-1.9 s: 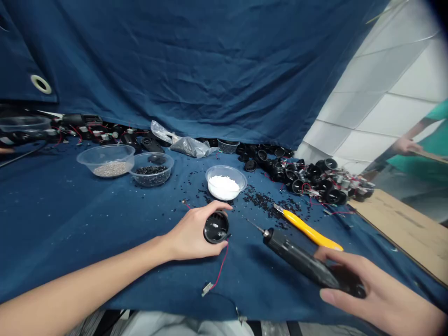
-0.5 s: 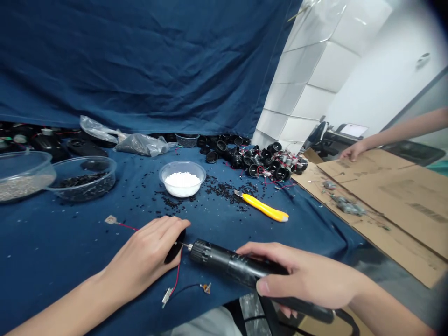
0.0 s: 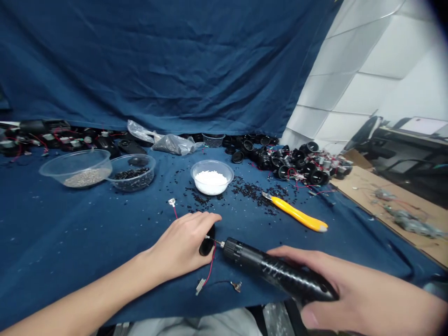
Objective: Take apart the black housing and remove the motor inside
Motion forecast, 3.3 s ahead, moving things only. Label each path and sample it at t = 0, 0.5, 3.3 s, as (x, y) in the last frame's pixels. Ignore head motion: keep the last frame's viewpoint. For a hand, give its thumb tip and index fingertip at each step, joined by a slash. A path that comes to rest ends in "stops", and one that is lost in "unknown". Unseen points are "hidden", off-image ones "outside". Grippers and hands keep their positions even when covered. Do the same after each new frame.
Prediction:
round black motor housing with wires: (208, 240) (198, 222) (198, 228)
black electric screwdriver: (277, 270) (285, 241) (301, 258)
left hand: (211, 243)/(221, 223) (203, 231)/(208, 208) (213, 235)/(222, 217)
right hand: (309, 317)/(275, 256) (281, 257)/(270, 224) (320, 290)/(293, 237)

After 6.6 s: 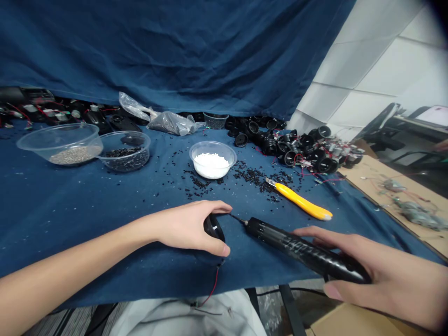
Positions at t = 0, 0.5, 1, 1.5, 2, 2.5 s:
round black motor housing with wires: (214, 230) (214, 231) (218, 231) (219, 231) (216, 229) (213, 218)
left hand: (232, 253)/(233, 208) (228, 255)/(232, 211) (232, 255)/(237, 208) (231, 256)/(238, 212) (229, 254)/(236, 210) (228, 240)/(233, 206)

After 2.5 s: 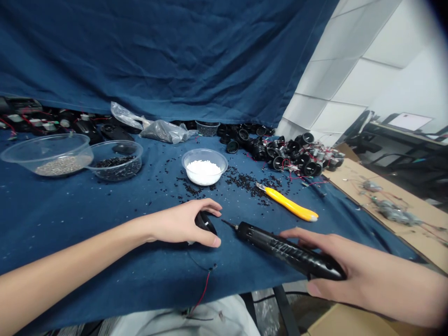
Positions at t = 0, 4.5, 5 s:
round black motor housing with wires: (205, 224) (201, 252) (182, 211)
black electric screwdriver: (288, 251) hidden (291, 227)
left hand: (220, 245)/(225, 212) (200, 260)/(225, 229) (203, 225)/(201, 202)

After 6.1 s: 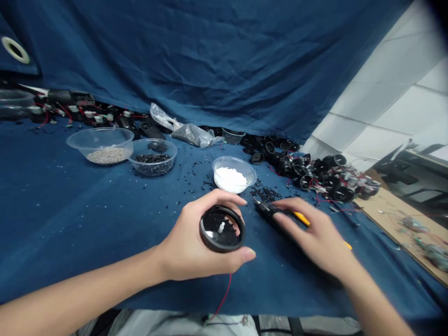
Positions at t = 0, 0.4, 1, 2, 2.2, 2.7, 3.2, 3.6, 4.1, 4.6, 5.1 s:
round black motor housing with wires: (222, 228) (224, 228) (225, 242) (224, 243) (223, 243) (224, 241) (225, 234) (223, 230) stops
yellow utility knife: (303, 219) (308, 217) (280, 268) (276, 271) (276, 271) (284, 261) (265, 249) (254, 240) (257, 247) (260, 248) (265, 253)
left hand: (253, 258)/(245, 207) (249, 267)/(248, 201) (258, 283)/(253, 207) (257, 280)/(253, 211) (255, 278)/(254, 213) (255, 273)/(251, 210) (257, 262)/(246, 206) (249, 247)/(241, 206) (248, 249)/(242, 207) (247, 247)/(242, 206) (249, 252)/(245, 209)
right hand: (278, 220)/(275, 212) (311, 226)/(313, 226) (280, 284)/(275, 260) (284, 292)/(276, 265) (285, 291)/(276, 265) (283, 278)/(285, 255) (304, 270)/(268, 228) (294, 258)/(257, 212) (284, 265)/(253, 223) (281, 263)/(254, 221) (278, 265)/(251, 231)

